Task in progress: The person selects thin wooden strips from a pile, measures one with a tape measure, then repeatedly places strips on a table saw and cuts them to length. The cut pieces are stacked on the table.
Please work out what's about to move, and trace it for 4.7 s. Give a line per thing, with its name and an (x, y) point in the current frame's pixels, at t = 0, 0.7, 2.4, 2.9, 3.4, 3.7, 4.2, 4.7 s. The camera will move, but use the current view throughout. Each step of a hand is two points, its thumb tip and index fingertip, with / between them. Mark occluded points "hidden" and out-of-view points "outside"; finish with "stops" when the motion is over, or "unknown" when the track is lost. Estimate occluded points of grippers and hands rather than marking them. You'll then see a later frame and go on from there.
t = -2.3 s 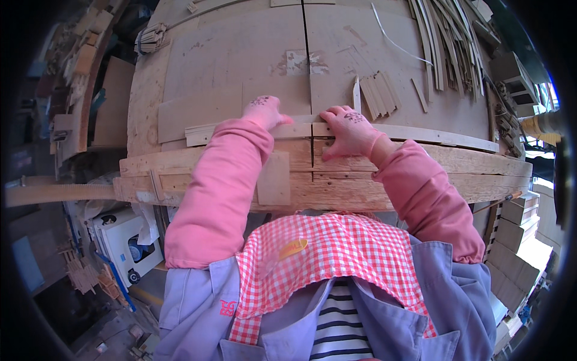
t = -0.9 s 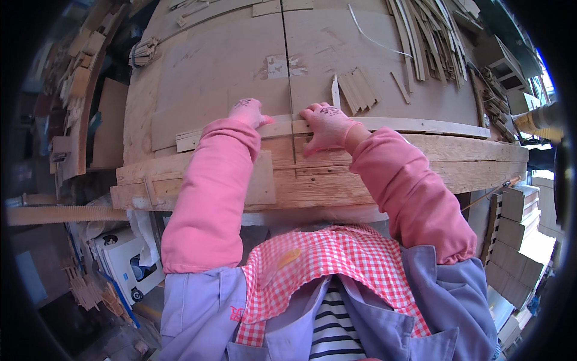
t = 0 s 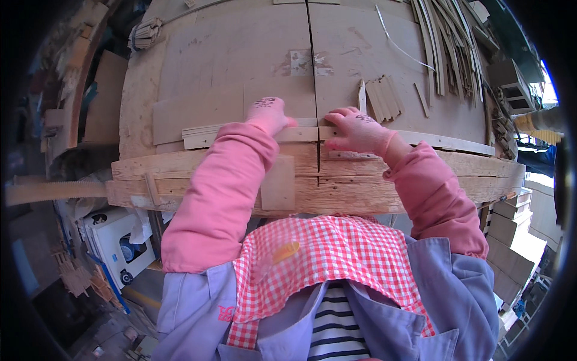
bunch of short wooden slats: (338, 122) (339, 119) (335, 106) (403, 91) (402, 97) (399, 99) (399, 96) (398, 93)
right hand: (331, 142)/(330, 115) (358, 116)/(359, 113) (351, 112)/(345, 102) (404, 100)/(408, 95) (398, 95)/(399, 94) (396, 94)/(400, 93) (367, 98)/(368, 87) (315, 121)/(311, 114)

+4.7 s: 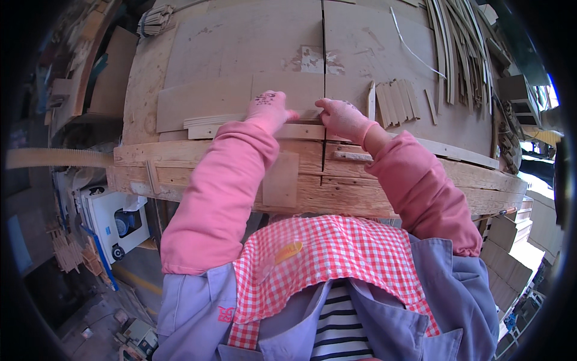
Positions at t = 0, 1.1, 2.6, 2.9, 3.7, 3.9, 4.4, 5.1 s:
bundle of long thin wooden strips: (252, 121) (299, 121) (294, 130) (293, 124) (292, 120) (291, 119) (291, 115) (290, 110)
left hand: (297, 116)/(280, 109) (267, 95)/(254, 104) (238, 120)/(218, 121) (244, 119)/(221, 120) (247, 116)/(224, 114) (247, 115)/(223, 113) (284, 111)/(264, 107) (298, 113)/(279, 105)
right hand: (321, 116)/(318, 109) (360, 117)/(344, 119) (367, 104)/(358, 99) (343, 124)/(346, 119) (350, 161)/(349, 121) (350, 162)/(347, 119) (345, 160)/(343, 117) (340, 157)/(341, 116)

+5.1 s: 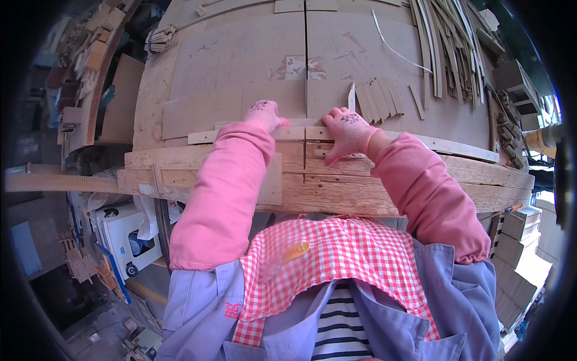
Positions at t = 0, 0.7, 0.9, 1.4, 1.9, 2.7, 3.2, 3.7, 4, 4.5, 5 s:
bundle of long thin wooden strips: (281, 123) (281, 120) (281, 119) (280, 117) (261, 123) (265, 131) stops
bunch of short wooden slats: hidden hidden hidden hidden (327, 123) (329, 124) (329, 121) (330, 120) (328, 121) (329, 113) (331, 109)
right hand: (331, 162)/(330, 124) (328, 160)/(329, 125) (329, 160)/(328, 123) (329, 159)/(328, 121) (327, 140)/(327, 122) (336, 128)/(335, 121) (338, 128)/(334, 116) (337, 127)/(335, 115) (335, 128)/(334, 114) (335, 121)/(335, 107) (334, 115)/(335, 105)

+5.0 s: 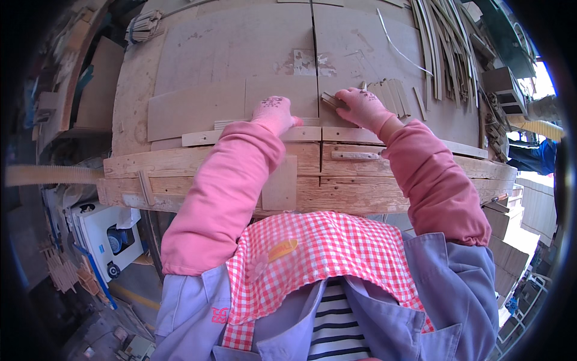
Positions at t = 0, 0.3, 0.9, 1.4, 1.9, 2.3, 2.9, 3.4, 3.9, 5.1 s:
bundle of long thin wooden strips: (266, 123) (266, 122) (266, 123) (264, 123) (264, 123) (264, 123) (264, 124) (265, 123) (263, 119) (287, 122)
bunch of short wooden slats: (338, 104) (336, 105) (337, 106) (336, 103) (334, 101) (334, 104) (382, 96) (388, 96) stops
left hand: (301, 123)/(283, 115) (300, 124)/(283, 114) (301, 124)/(284, 111) (325, 103)/(318, 97) (323, 110)/(322, 100) (318, 106)/(316, 96) (277, 124)/(262, 121) (276, 125)/(264, 120) (275, 118)/(259, 117) (236, 114)/(230, 123)
right hand: (339, 109)/(339, 99) (336, 110)/(339, 98) (339, 100)/(341, 95) (338, 101)/(341, 95) (338, 102)/(338, 95) (336, 111)/(337, 101) (382, 103)/(382, 94) (344, 105)/(351, 94) (313, 119)/(307, 104) (339, 116)/(332, 119)

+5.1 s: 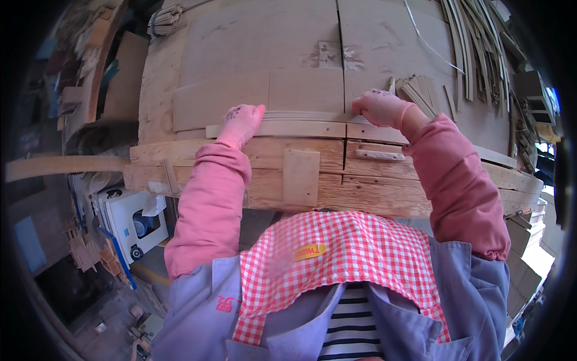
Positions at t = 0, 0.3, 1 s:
bundle of long thin wooden strips: (314, 116) (328, 117) (335, 121)
left hand: (261, 107)/(256, 116) (279, 105)/(271, 119) (273, 119)/(269, 123)
right hand: (367, 112)/(360, 115) (383, 116)/(374, 117) (383, 116)/(373, 121)

